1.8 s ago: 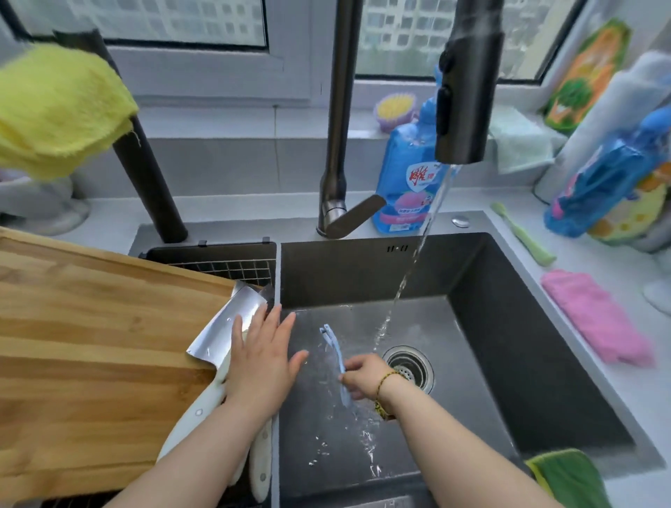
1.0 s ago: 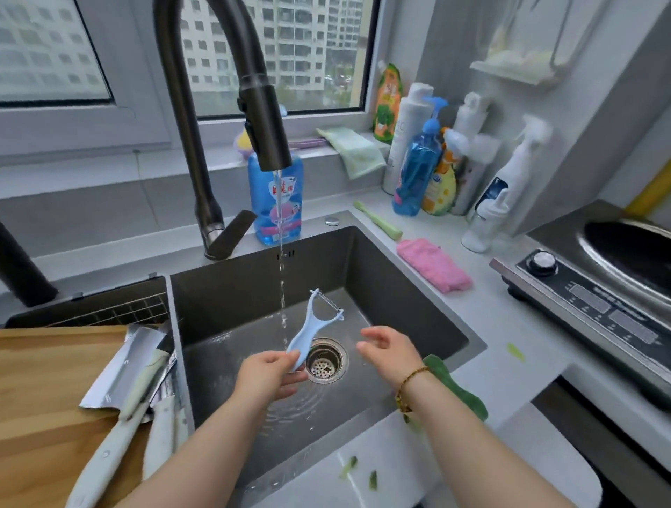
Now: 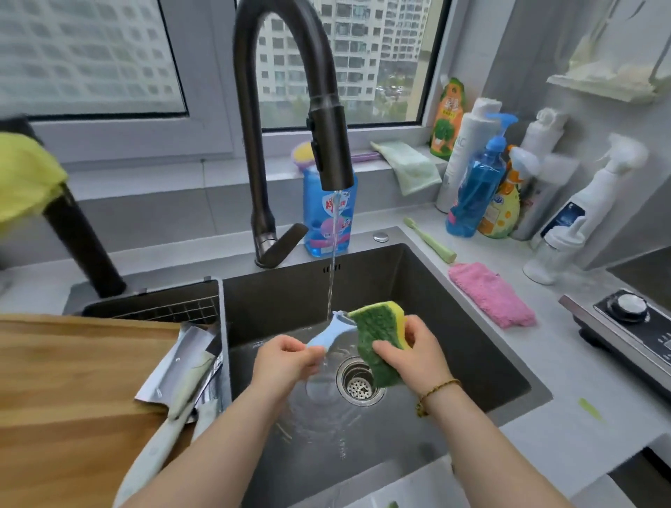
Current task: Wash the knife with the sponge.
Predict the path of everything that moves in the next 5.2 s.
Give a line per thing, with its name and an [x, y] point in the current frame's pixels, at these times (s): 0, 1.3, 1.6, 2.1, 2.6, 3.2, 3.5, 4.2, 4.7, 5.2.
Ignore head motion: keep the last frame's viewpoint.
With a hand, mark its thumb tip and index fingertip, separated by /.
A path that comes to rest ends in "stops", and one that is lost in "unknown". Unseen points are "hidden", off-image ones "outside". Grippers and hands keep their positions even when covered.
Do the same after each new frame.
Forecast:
light blue vegetable peeler: [333, 330] [333, 323] [329, 321] [327, 313] [335, 309] [310, 324] [322, 311] [315, 312] [315, 313] [339, 325]
yellow and green sponge: [381, 337] [347, 319] [342, 313] [348, 326] [346, 326] [331, 333] [317, 334] [333, 325] [326, 329] [367, 344]
left hand: [323, 348]/[308, 351] [323, 336]/[324, 322] [321, 332]/[322, 317] [315, 329]/[316, 317] [329, 333]/[333, 324] [301, 326]/[302, 314] [302, 326]/[307, 315] [310, 323]/[307, 307] [312, 322]/[311, 308] [318, 330]/[322, 318]
right hand: [373, 342]/[387, 337] [348, 308]/[344, 293] [340, 299]/[343, 286] [340, 308]/[344, 298] [342, 315]/[346, 299] [328, 325]/[326, 305] [317, 326]/[314, 311] [331, 315]/[330, 302] [325, 320]/[322, 306] [368, 329]/[359, 330]

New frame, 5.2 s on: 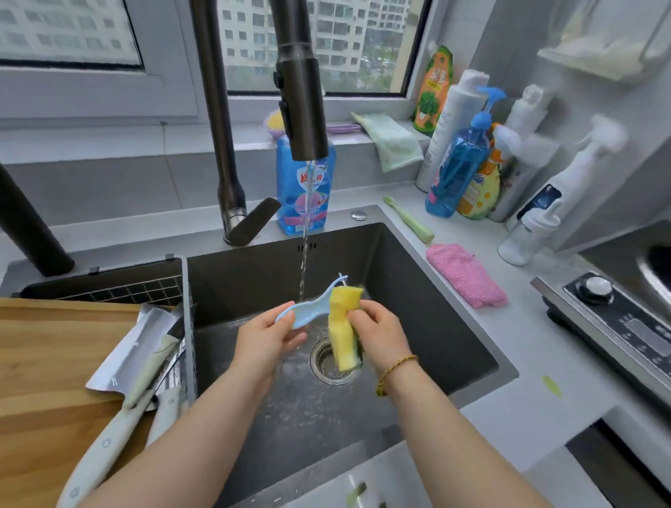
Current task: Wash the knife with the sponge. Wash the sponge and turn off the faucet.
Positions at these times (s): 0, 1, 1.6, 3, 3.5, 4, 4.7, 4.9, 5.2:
light blue vegetable peeler: [316, 308] [352, 322] [304, 283] [302, 301] [233, 318] [34, 486] outside outside outside
yellow and green sponge: [345, 327] [468, 417] stops
left hand: [292, 314]/[298, 301] [324, 329]/[333, 316] [290, 310]/[299, 297] [293, 319]/[294, 308] [213, 338]/[211, 323] [0, 484]/outside [122, 482]/[145, 450] [136, 467]/[151, 433] [173, 416]/[184, 387]
right hand: [346, 314]/[335, 314] [368, 354]/[371, 343] [296, 288]/[296, 299] [298, 290]/[293, 296] [266, 306]/[245, 333] [175, 421]/[178, 374] [176, 422]/[178, 386] [173, 424]/[177, 389] [209, 420]/[227, 373]

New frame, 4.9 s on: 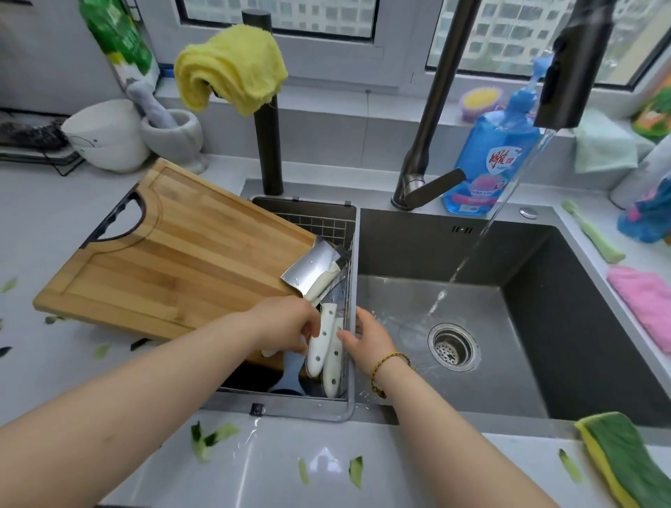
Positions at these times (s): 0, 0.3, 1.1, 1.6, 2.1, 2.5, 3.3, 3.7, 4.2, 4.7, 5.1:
yellow and green sponge: [625, 463] [625, 463] [590, 411] [465, 262] [464, 272] [455, 279] [458, 271] [455, 275] [465, 267] [456, 290] [463, 261]
left hand: [311, 345]/[320, 328] [345, 320]/[352, 304] [398, 310]/[387, 273] [462, 240]/[479, 256] [477, 241]/[476, 237] [462, 241]/[467, 261] [475, 248]/[470, 245] [453, 238]/[459, 254] [455, 234]/[469, 244] [477, 232]/[468, 259] [459, 219]/[471, 238]
right hand: [338, 328]/[341, 305] [369, 335]/[384, 307] [571, 393]/[588, 356] [480, 234]/[498, 223] [474, 224]/[456, 249] [472, 239]/[455, 257] [478, 237]/[462, 244] [468, 229]/[456, 249] [491, 244]/[475, 248] [488, 238]/[463, 246] [482, 231]/[471, 243]

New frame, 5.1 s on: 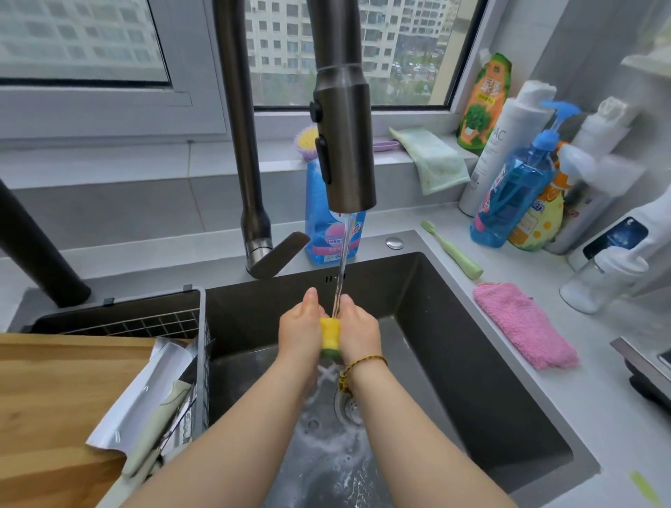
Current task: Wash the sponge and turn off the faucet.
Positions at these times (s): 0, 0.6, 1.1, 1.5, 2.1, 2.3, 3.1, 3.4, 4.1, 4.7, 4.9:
yellow and green sponge: [330, 335] [337, 320] [323, 355] [327, 333] [336, 359] [330, 349] [329, 340] [325, 365] [310, 361] [247, 348] [204, 317]
left hand: [311, 290]/[327, 315] [318, 305]/[325, 284] [314, 289]/[328, 322] [307, 285]/[326, 308] [332, 279]/[339, 307] [316, 283]/[332, 312] [300, 307]/[305, 289] [316, 292]/[324, 314] [303, 299]/[311, 333] [258, 320]/[249, 311] [198, 336]/[198, 276]
right hand: [341, 296]/[330, 318] [338, 310]/[354, 307] [319, 300]/[317, 320] [333, 305]/[327, 310] [347, 292]/[332, 302] [338, 298]/[331, 315] [340, 311]/[337, 297] [324, 292]/[317, 313] [329, 313]/[320, 336] [270, 316]/[265, 327] [231, 307]/[239, 292]

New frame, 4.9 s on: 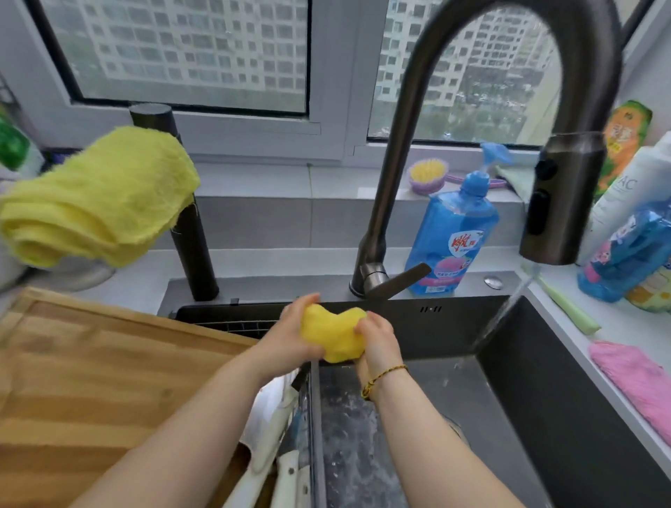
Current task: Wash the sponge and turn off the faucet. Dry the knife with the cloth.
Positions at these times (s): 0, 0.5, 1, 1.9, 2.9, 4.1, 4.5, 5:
yellow and green sponge: [334, 332] [292, 267] [294, 272] stops
left hand: [324, 349]/[324, 292] [283, 277]/[269, 250] [284, 275]/[272, 252] [126, 386]/[124, 342] [488, 418]/[471, 433] [390, 374]/[387, 361] [183, 400]/[191, 369] [132, 410]/[132, 365]
right hand: [351, 326]/[355, 311] [313, 275]/[309, 258] [305, 287]/[308, 264] [163, 230]/[171, 247] [522, 407]/[532, 431] [437, 398]/[426, 399] [288, 343]/[286, 357] [127, 178]/[137, 205]

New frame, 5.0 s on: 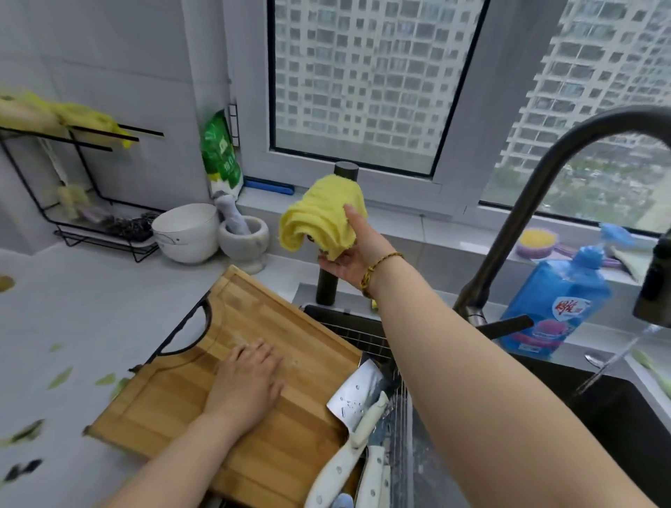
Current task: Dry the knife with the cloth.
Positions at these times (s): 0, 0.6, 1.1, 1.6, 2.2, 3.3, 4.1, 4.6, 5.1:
yellow cloth: [323, 215] [358, 223] [504, 471] [530, 491] [562, 465] [454, 424] [452, 429] [464, 428] [449, 381]
small knife with pale handle: [381, 403] [381, 403] [381, 403] hidden hidden hidden [378, 403] [373, 398] [389, 373]
left hand: [287, 363]/[288, 333] [277, 321]/[283, 307] [438, 343]/[443, 342] [529, 324]/[526, 323] [501, 376]/[496, 381] [469, 398]/[466, 378] [380, 425]/[357, 395] [376, 401]/[361, 395] [393, 392]/[390, 386]
right hand: [340, 209]/[331, 226] [372, 206]/[381, 179] [522, 467]/[511, 435] [539, 483]/[544, 470] [573, 471]/[569, 441] [496, 407]/[485, 385] [447, 413]/[452, 405] [459, 411]/[463, 403] [452, 384]/[455, 355]

